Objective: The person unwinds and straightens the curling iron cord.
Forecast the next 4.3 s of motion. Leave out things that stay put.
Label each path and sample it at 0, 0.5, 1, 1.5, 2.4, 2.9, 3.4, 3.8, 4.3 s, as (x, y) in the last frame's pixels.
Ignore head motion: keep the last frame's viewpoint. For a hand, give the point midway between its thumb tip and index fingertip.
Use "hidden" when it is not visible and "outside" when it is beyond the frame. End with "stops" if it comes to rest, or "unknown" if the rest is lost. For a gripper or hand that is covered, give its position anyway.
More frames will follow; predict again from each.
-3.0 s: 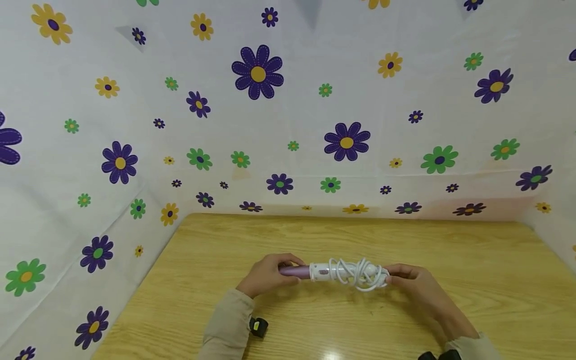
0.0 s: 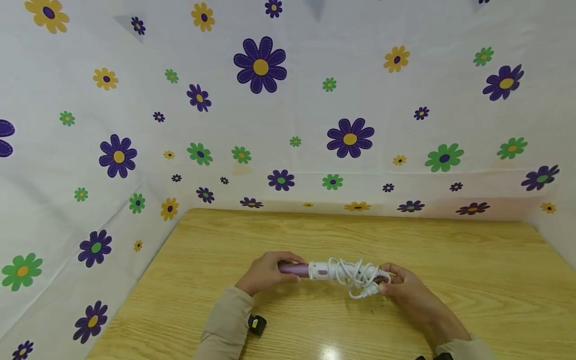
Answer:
purple and white curling iron with cord: (320, 270) (318, 266) (315, 262) (312, 258) (309, 262) (296, 254) (297, 259) stops
left hand: (304, 268) (303, 265) (300, 261) (297, 259) (294, 261) (282, 255) stops
right hand: (375, 276) (373, 270) (374, 273) (373, 272) (404, 254) (443, 250) (459, 251) (443, 262) (441, 264)

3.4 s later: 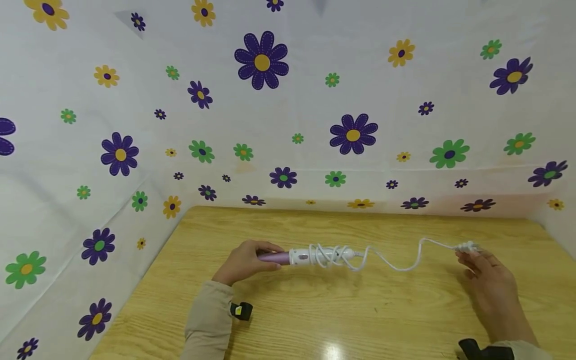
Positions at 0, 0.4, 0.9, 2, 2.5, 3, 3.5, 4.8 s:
right hand: (465, 249) (447, 260) (445, 262) (407, 255) (374, 259) (361, 257) (370, 255) (412, 249)

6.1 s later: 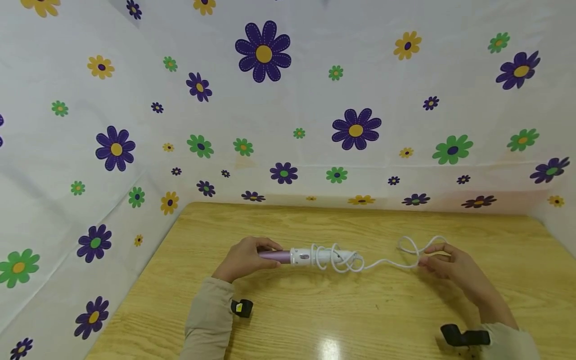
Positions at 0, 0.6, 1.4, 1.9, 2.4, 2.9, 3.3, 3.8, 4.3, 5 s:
right hand: (419, 254) (401, 251) (369, 266) (374, 261) (399, 249) (425, 264) (424, 264) (425, 265) (408, 253) (368, 265)

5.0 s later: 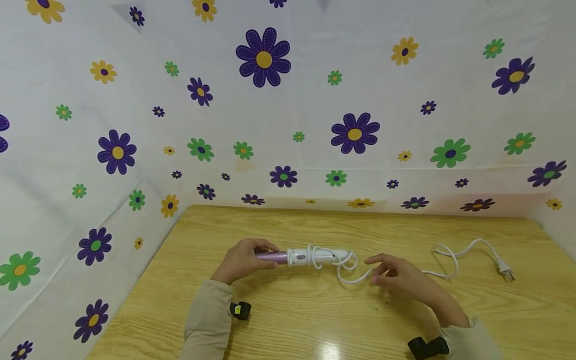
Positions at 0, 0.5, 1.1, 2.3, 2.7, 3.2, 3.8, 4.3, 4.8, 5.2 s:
purple and white curling iron with cord: (298, 257) (300, 256) (312, 265) (295, 247) (298, 251) (300, 254) (303, 256) (307, 259) (307, 254) (310, 253)
left hand: (280, 256) (283, 256) (294, 263) (277, 249) (280, 252) (283, 254) (284, 256) (288, 258) (288, 254) (290, 254)
right hand: (367, 267) (372, 273) (391, 250) (426, 249) (418, 254) (401, 246) (370, 252) (361, 254) (370, 253) (377, 248)

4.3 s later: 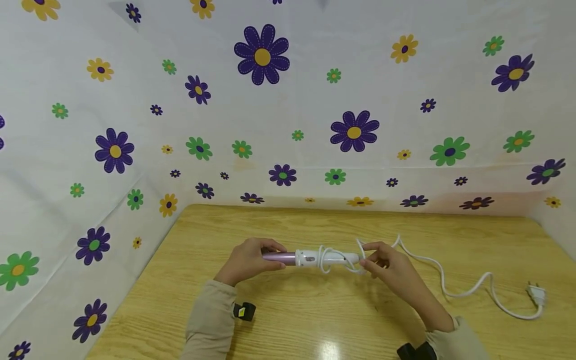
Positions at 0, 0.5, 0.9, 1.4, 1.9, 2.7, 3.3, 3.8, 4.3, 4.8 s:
purple and white curling iron with cord: (306, 258) (306, 253) (309, 252) (315, 266) (309, 257) (306, 258) stops
right hand: (360, 252) (369, 251) (376, 246) (384, 238) (410, 236) (436, 236) (473, 231) (445, 247) (435, 248) (420, 242)

